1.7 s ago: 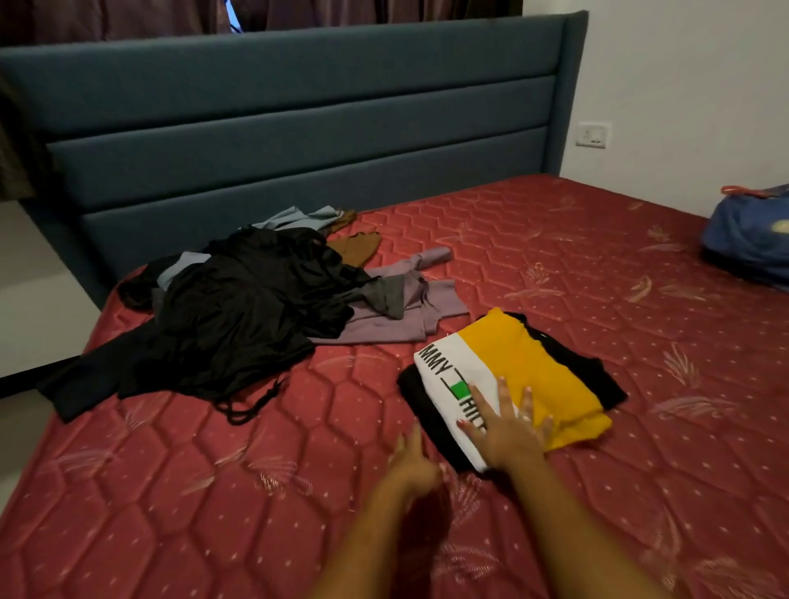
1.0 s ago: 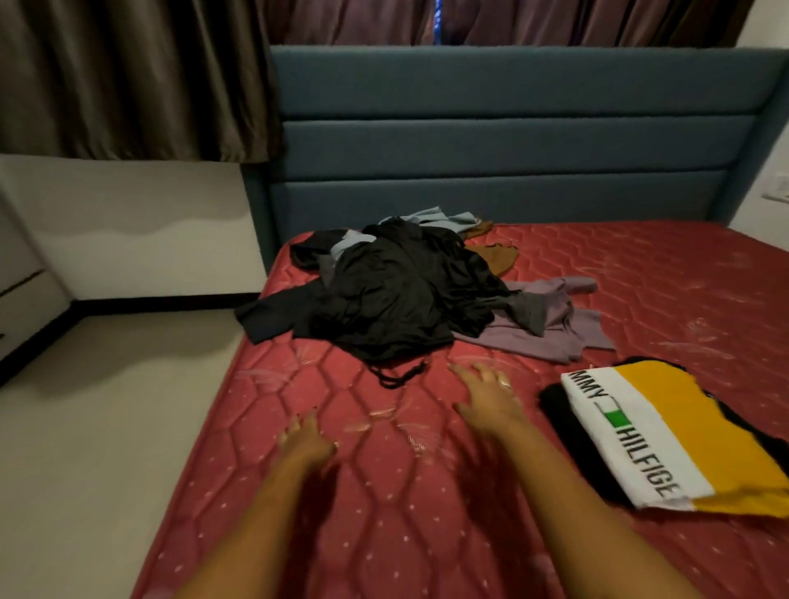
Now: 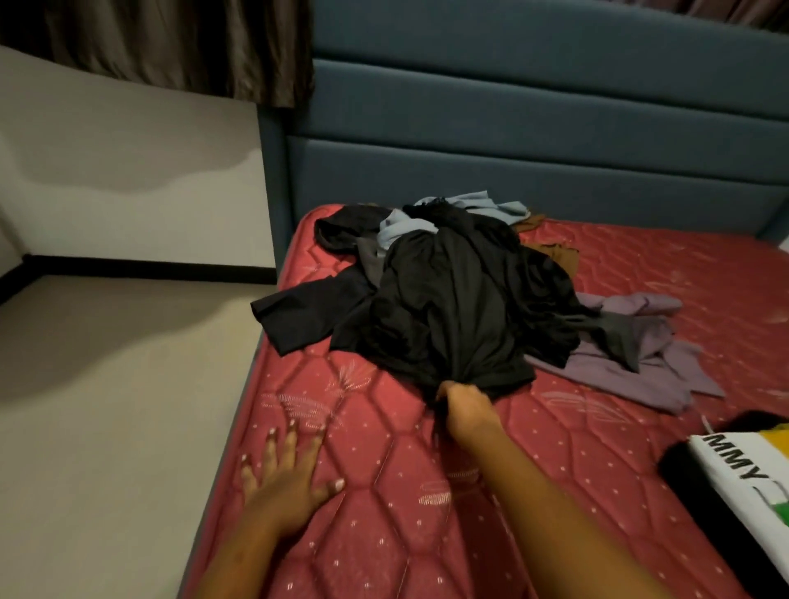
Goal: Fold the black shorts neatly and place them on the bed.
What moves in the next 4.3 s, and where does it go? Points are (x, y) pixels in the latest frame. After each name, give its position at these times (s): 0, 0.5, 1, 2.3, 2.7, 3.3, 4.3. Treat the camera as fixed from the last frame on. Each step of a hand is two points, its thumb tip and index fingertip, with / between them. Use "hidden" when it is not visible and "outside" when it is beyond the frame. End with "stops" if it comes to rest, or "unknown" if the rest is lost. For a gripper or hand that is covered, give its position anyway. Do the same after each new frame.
black shorts: (444, 315) (436, 522) outside outside outside hidden outside
left hand: (346, 480)/(316, 424) outside/(333, 584) outside unknown
right hand: (455, 410)/(444, 396) outside outside unknown

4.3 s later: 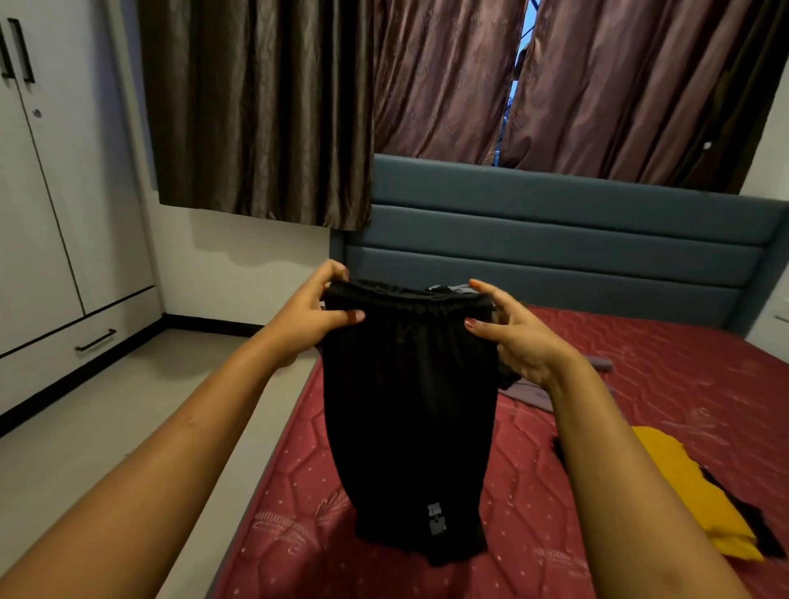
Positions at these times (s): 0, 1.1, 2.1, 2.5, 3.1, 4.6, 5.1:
black shorts: (413, 420) (414, 322) (388, 523) (389, 523) (400, 513) outside outside
left hand: (362, 314)/(354, 288) (352, 304)/(351, 292) (337, 465)/(339, 454) (345, 463)/(327, 439) (367, 485)/(376, 462) (621, 585)/(647, 564) (539, 514)/(557, 470)
right hand: (465, 325)/(462, 284) (467, 318)/(462, 303) (451, 472)/(436, 463) (428, 462)/(444, 463) (432, 485)/(435, 465) outside (564, 509)/(581, 470)

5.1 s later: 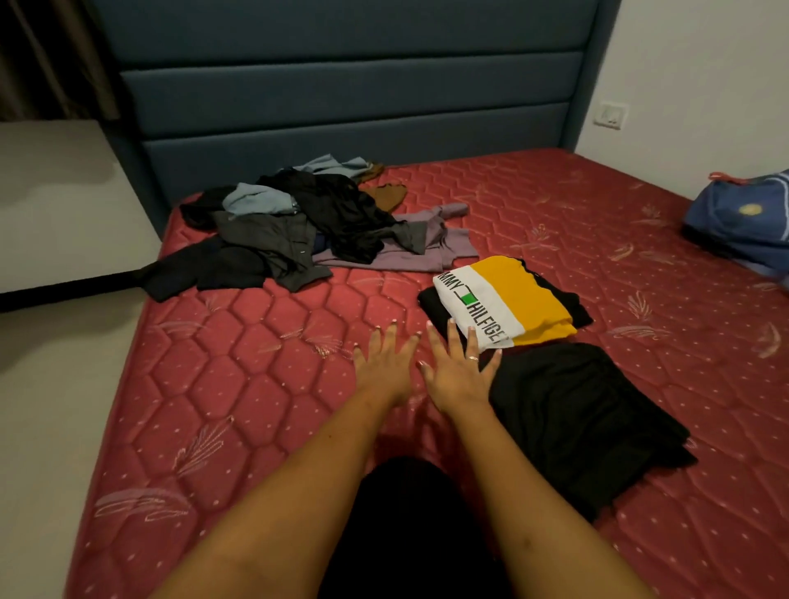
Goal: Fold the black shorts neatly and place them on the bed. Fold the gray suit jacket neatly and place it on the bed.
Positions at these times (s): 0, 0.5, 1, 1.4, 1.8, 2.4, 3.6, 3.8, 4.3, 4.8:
gray suit trousers: (274, 243) (274, 243) (274, 243) (275, 242) (256, 251) (215, 329) (180, 479) (196, 482) (197, 468) (184, 473)
left hand: (395, 372)/(406, 326) (206, 388)/(189, 361) (211, 325)/(212, 309) (212, 322)/(212, 307) (239, 361)/(231, 346) (195, 437)/(204, 428) (22, 583)/(39, 549) (87, 566)/(100, 522) (157, 504)/(141, 476) (171, 487)/(176, 469)
right hand: (415, 359)/(426, 319) (272, 345)/(267, 314) (250, 334)/(260, 283) (294, 293)/(303, 283) (244, 338)/(261, 333) (182, 458)/(166, 456) (254, 375)/(263, 378) (296, 410)/(289, 373) (235, 454)/(225, 441) (199, 461)/(175, 469)

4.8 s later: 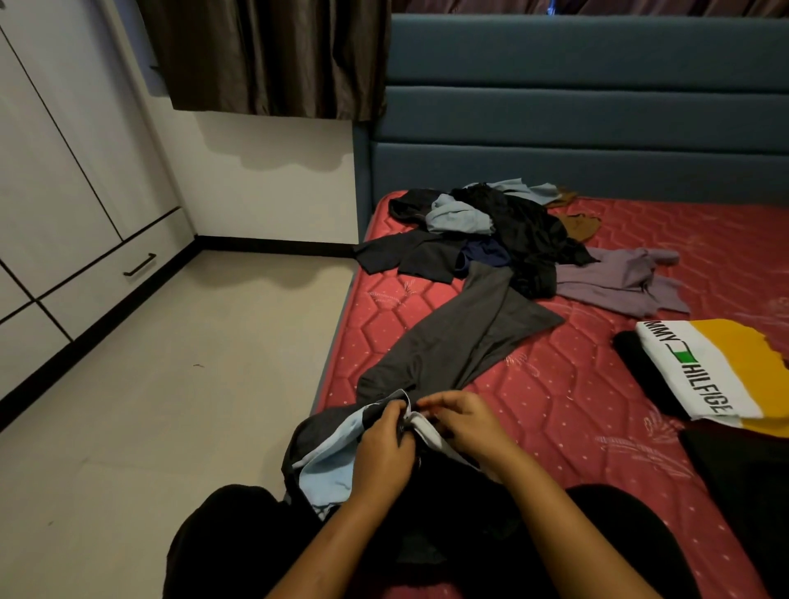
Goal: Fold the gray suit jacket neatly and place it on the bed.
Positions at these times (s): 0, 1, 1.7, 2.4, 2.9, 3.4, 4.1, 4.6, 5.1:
gray suit trousers: (419, 420) (405, 424) (401, 428) (402, 429) (406, 430) (403, 433) (413, 370) (410, 422) (404, 433)
left hand: (414, 427)/(416, 414) (389, 424)/(402, 401) (393, 461)/(397, 429) (396, 457)/(393, 458) (390, 479)/(372, 494) (387, 493)/(377, 484) (372, 338)/(381, 314) (388, 482)/(391, 464) (401, 502)/(427, 480)
right hand: (433, 415)/(418, 413) (397, 416)/(407, 426) (405, 449)/(405, 446) (411, 448)/(417, 432) (441, 434)/(444, 407) (438, 485)/(426, 461) (371, 345)/(376, 316) (433, 434)/(434, 412) (459, 403)/(469, 343)

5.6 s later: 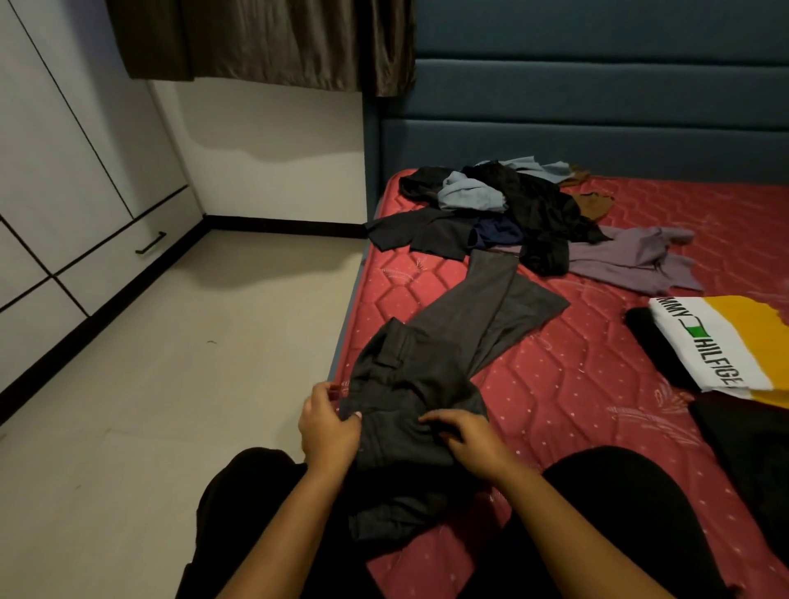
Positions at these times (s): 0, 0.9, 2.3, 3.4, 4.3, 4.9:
gray suit trousers: (419, 395) (422, 398) (414, 381) stops
left hand: (359, 414)/(350, 394) (431, 470)/(441, 446) (388, 383)/(373, 371) (405, 391)/(402, 378) (405, 421)/(390, 412) (423, 404)/(397, 411)
right hand: (441, 433)/(420, 416) (435, 440)/(425, 442) (427, 368)/(440, 371) (411, 384)/(414, 386) (413, 391)/(415, 400) (429, 391)/(431, 388)

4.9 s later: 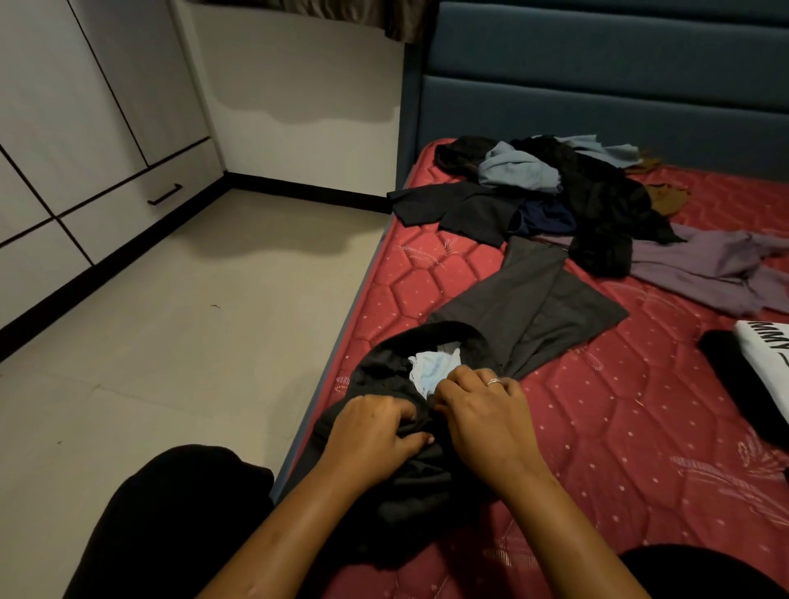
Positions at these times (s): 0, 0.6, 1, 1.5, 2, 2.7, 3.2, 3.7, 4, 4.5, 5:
gray suit trousers: (425, 401) (438, 408) (455, 446) (477, 462) (451, 442) (441, 466) (440, 474) (435, 463) (438, 455) (443, 461) (445, 465)
left hand: (433, 427)/(397, 434) (471, 520)/(438, 524) outside (503, 489)/(486, 450) (468, 474)/(476, 429) (439, 493)/(454, 461) (436, 452)/(438, 458) (430, 433)/(432, 441) (428, 431)/(437, 415) (437, 445)/(439, 458) (441, 448)/(444, 467)
right hand: (443, 408)/(446, 406) (498, 413)/(507, 409) (550, 429)/(545, 418) (514, 442)/(504, 419) (470, 438)/(463, 434) (492, 411)/(472, 406) (475, 461)/(462, 435) (436, 450)/(440, 447) (435, 448)/(438, 444) (441, 445)/(450, 446) (448, 452)/(442, 422)

